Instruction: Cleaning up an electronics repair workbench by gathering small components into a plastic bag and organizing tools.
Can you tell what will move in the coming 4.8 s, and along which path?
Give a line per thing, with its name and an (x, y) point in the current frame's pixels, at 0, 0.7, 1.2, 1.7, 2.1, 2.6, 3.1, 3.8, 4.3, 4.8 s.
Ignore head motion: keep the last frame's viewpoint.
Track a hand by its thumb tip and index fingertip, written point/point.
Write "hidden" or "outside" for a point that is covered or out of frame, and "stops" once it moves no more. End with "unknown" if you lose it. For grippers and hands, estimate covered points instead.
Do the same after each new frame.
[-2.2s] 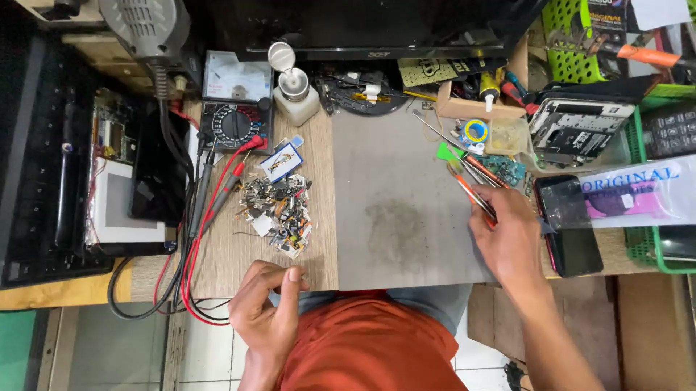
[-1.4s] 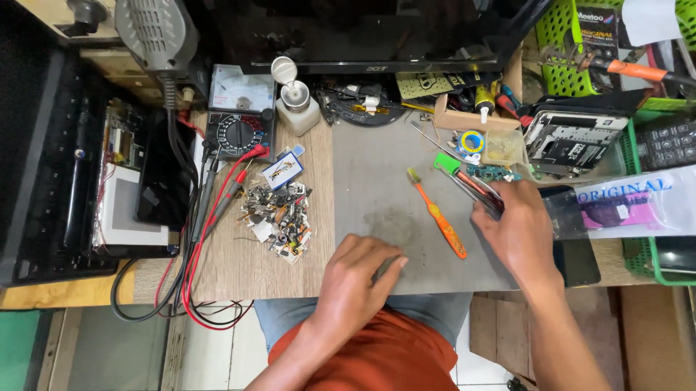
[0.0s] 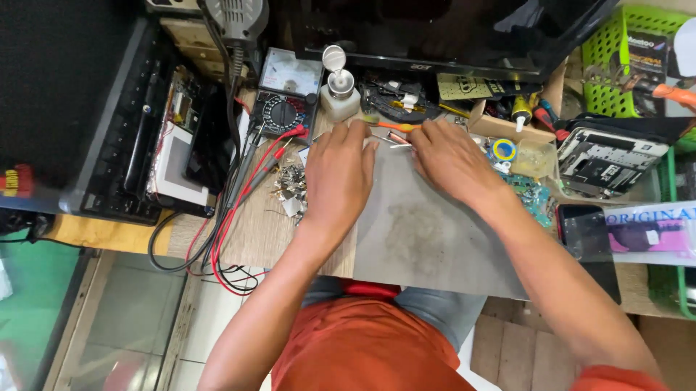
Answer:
bunch of tweezers and screwdrivers: (394, 139) (400, 134) (436, 146) (441, 145) (443, 146) (394, 138) (394, 138) (427, 146) (419, 144) (419, 144)
green and white pry card: (477, 171) (477, 171) (477, 171) (479, 174) (484, 163) (492, 148) (500, 142) (427, 136) (427, 133) (421, 135)
flat metal pry tool: hidden hidden (460, 138) (465, 140) (468, 135) (491, 111) (533, 122) hidden hidden hidden
left hand: (373, 145)/(365, 137) (407, 190)/(420, 180) (415, 147)/(422, 148) (417, 143)/(425, 146) (421, 141)/(428, 143) (459, 165)/(457, 149) (493, 149)/(488, 146) (409, 144)/(425, 129) (425, 154)/(431, 133) (438, 188)/(436, 176)
right hand: (414, 154)/(420, 147) (424, 139)/(410, 119) (474, 156)/(474, 149) (481, 158)/(483, 151) (481, 154)/(483, 144) (500, 131)/(500, 123) (522, 124)/(527, 119) (439, 156)/(451, 140) (574, 189)/(579, 173) (532, 278)/(531, 266)

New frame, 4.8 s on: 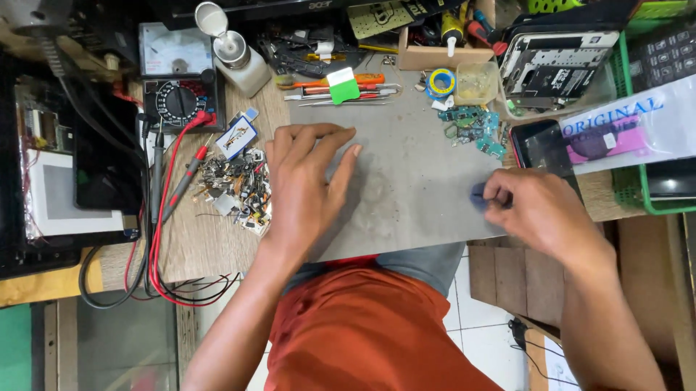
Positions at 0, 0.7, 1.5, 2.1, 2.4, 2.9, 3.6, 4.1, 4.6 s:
small blue-grey cloth: (485, 197) (473, 236) (402, 195) (317, 202) (421, 271) (350, 249) (374, 191) (417, 109) (352, 21)
left hand: (357, 148)/(354, 133) (350, 182)/(355, 171) (298, 182)/(324, 164) (302, 189)/(305, 159) (417, 285)/(436, 242) (307, 194)/(296, 126) (300, 259)/(297, 158) (313, 228)/(310, 200) (288, 278)/(295, 270)
right hand: (491, 213)/(488, 201) (486, 243)/(478, 243) (403, 200)/(400, 200) (377, 192)/(370, 145) (515, 130)/(471, 57) (359, 246)/(357, 206) (384, 192)/(377, 168) (442, 117)/(455, 107) (377, 26)/(366, 22)

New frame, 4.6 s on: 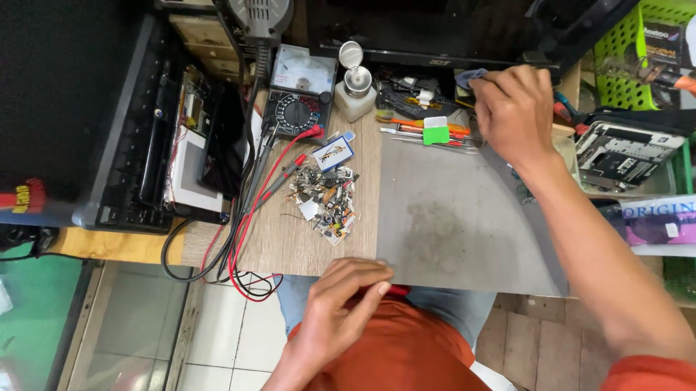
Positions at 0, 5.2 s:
small blue-grey cloth: (471, 78) (525, 82)
left hand: (387, 284)/(392, 278) (376, 323)/(386, 305)
right hand: (484, 86)/(476, 81) outside

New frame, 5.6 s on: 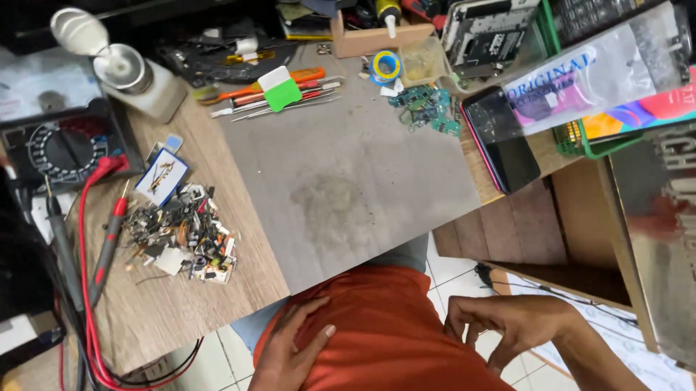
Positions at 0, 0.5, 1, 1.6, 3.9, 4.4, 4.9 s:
left hand: (330, 329)/(328, 300) (341, 332)/(340, 295) (378, 331)/(376, 295) (383, 344)/(385, 307) outside outside outside
right hand: (486, 377)/(459, 337) (477, 362)/(465, 344) (470, 348)/(476, 337) (477, 259)/(462, 242) unknown

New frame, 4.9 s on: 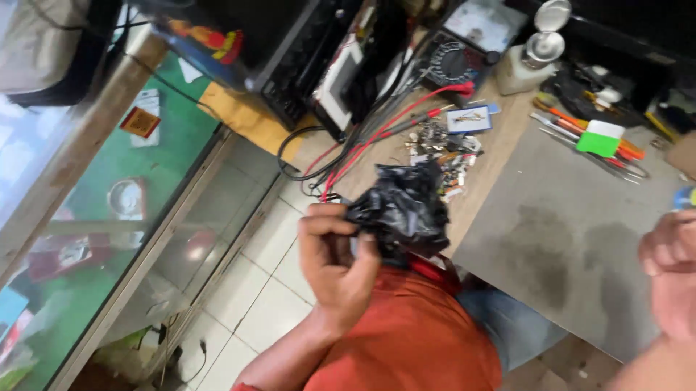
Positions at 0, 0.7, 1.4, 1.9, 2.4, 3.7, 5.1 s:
black plastic bag: (402, 209) (565, 224) (579, 234) (559, 258) (569, 284) (612, 288) (614, 284)
left hand: (365, 233)/(348, 231) (502, 240)/(488, 238) (532, 255)/(513, 228) (520, 251)/(496, 211) (508, 237)/(503, 217) (578, 268)/(583, 232) (555, 253)/(581, 223)
right hand: (691, 230)/(686, 245) (628, 251)/(625, 240) (542, 258)/(560, 277) (586, 259)/(589, 231) (689, 229)/(690, 221) outside (692, 205)/outside

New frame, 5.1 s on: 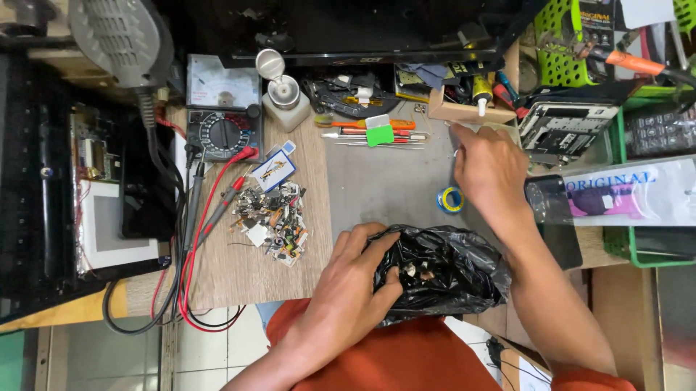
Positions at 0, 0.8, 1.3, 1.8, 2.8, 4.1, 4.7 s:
black plastic bag: (440, 272) (438, 269) (439, 266) (445, 269) (439, 289) (438, 271) (436, 271)
small translucent yellowish container: (502, 133) (502, 133) (502, 133) (502, 133) (502, 133) (569, 129) (496, 140)
left hand: (393, 271)/(398, 233) (387, 272)/(395, 233) (395, 267)/(399, 229) (398, 269)/(404, 228) (408, 280)/(414, 247) (397, 267)/(395, 230) (392, 269)/(391, 230)
right hand: (466, 153)/(455, 126) (443, 151)/(453, 142) (459, 234)/(455, 232) (457, 162)/(456, 147) (453, 274)/(440, 258) (599, 149)/(609, 145) (515, 155)/(516, 151)

